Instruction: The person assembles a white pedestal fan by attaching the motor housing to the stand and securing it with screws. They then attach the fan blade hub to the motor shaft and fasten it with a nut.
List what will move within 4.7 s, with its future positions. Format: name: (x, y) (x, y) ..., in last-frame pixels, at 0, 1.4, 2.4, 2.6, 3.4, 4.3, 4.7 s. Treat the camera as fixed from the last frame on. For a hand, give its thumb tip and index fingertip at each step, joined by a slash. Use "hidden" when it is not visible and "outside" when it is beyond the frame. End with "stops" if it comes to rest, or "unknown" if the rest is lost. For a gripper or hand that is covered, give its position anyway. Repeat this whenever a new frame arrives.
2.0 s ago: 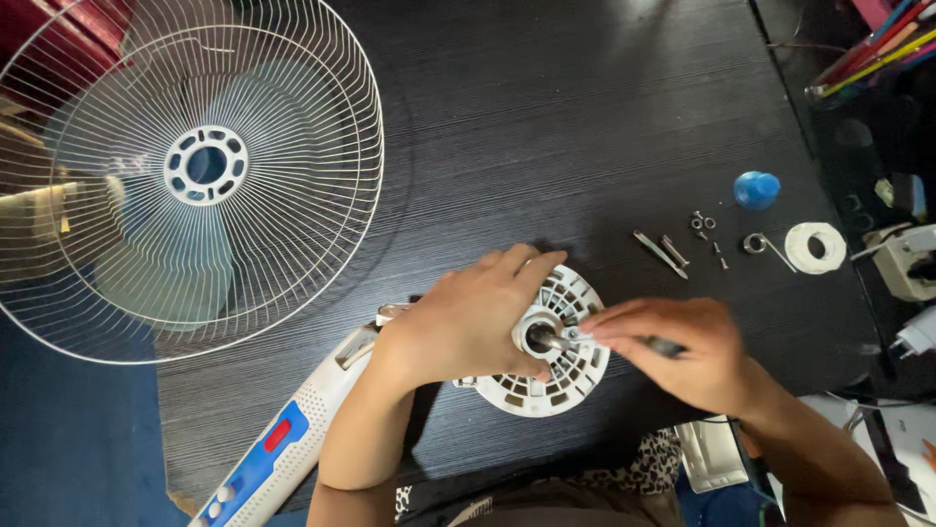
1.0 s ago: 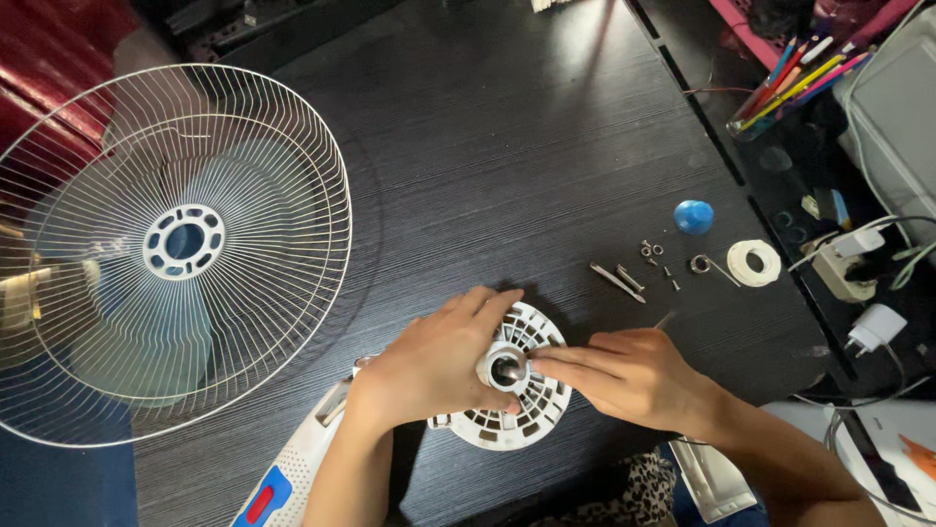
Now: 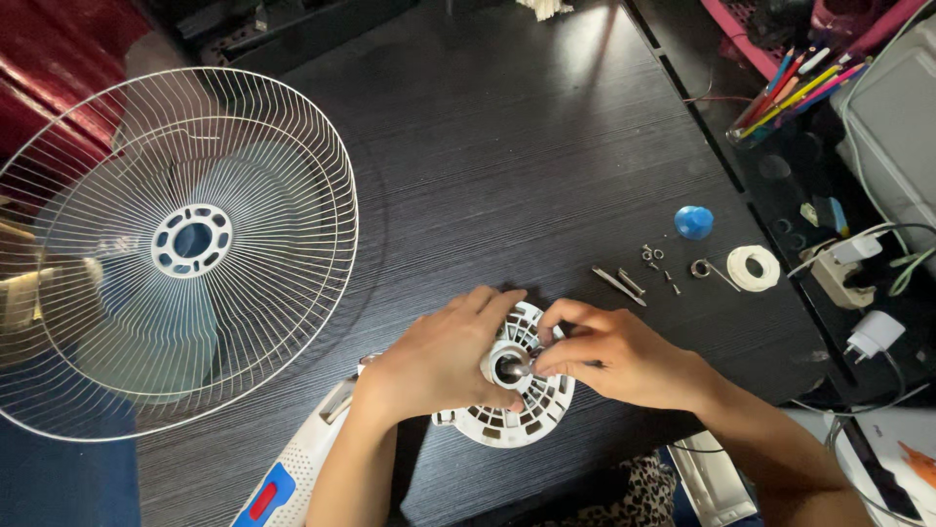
black-handled screwdriver: (597, 363) (578, 373) (560, 375) (565, 367) (568, 366) stops
left hand: (514, 416)/(516, 293) (516, 421)/(519, 296) (568, 398)/(537, 365) (570, 395)/(541, 365) (576, 400)/(566, 365) (556, 392)/(560, 361) (553, 388)/(569, 355)
right hand: (554, 376)/(542, 370) (646, 370)/(630, 406) (557, 393)/(544, 337) (572, 382)/(560, 337) (578, 380)/(568, 336) (559, 405)/(571, 345) (557, 398)/(580, 340)

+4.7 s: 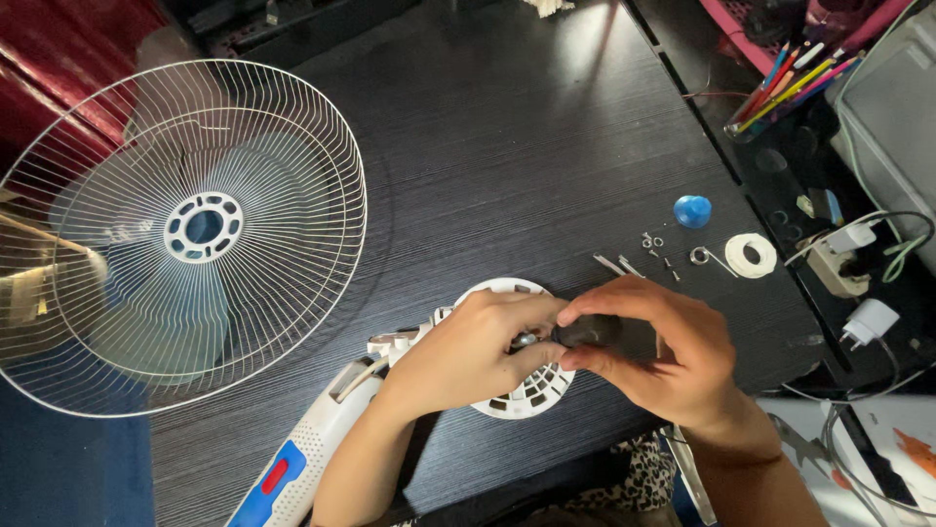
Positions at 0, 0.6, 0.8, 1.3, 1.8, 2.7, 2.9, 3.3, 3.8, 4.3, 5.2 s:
black-handled screwdriver: (579, 334) (582, 334) (582, 335) (576, 333) (578, 333) (587, 327) (578, 343) (566, 334) (579, 349) (582, 353) (573, 352)
left hand: (557, 356)/(573, 326) (560, 355)/(574, 324) (562, 357)/(572, 327) (563, 358)/(569, 326) (563, 360)/(573, 325) (561, 353)/(571, 328) (568, 368)/(578, 324) (565, 366)/(573, 324) (572, 379)/(581, 325) stops
right hand: (562, 362)/(584, 306) (565, 364)/(584, 305) (565, 363)/(585, 307) (566, 356)/(586, 300) (570, 356)/(588, 302) (592, 350)/(605, 296) (571, 370)/(590, 309) (577, 351)/(585, 308) (574, 376)/(607, 334) (572, 392)/(603, 340) (570, 392)/(586, 342)

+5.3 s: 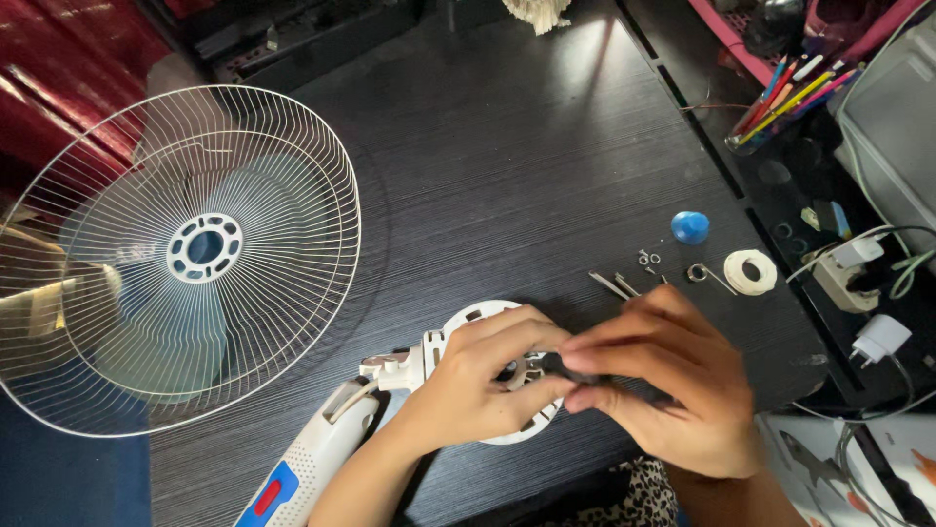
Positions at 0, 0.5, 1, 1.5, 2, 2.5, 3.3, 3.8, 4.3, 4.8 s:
black-handled screwdriver: (563, 366) (577, 365) (764, 298) hidden hidden hidden hidden (604, 412) (585, 404) (577, 410)
small metal screw: (661, 240) (661, 240) (653, 247) (647, 253) (641, 258) (519, 409) (502, 399) (509, 409) stops
left hand: (571, 389)/(569, 346) (569, 382)/(575, 343) (532, 417)/(516, 290) (507, 443)/(473, 325) (523, 434)/(461, 335) (511, 445)/(449, 348) (502, 416)/(453, 347) (492, 415)/(454, 351) stops
right hand: (562, 404)/(576, 352) (566, 380)/(577, 341) (837, 277)/(793, 248) (634, 242)/(647, 240) (641, 239)/(645, 237) (531, 416)/(521, 401) (513, 410)/(513, 391) (646, 446)/(642, 462) (635, 415)/(642, 447) (665, 387)/(656, 438)

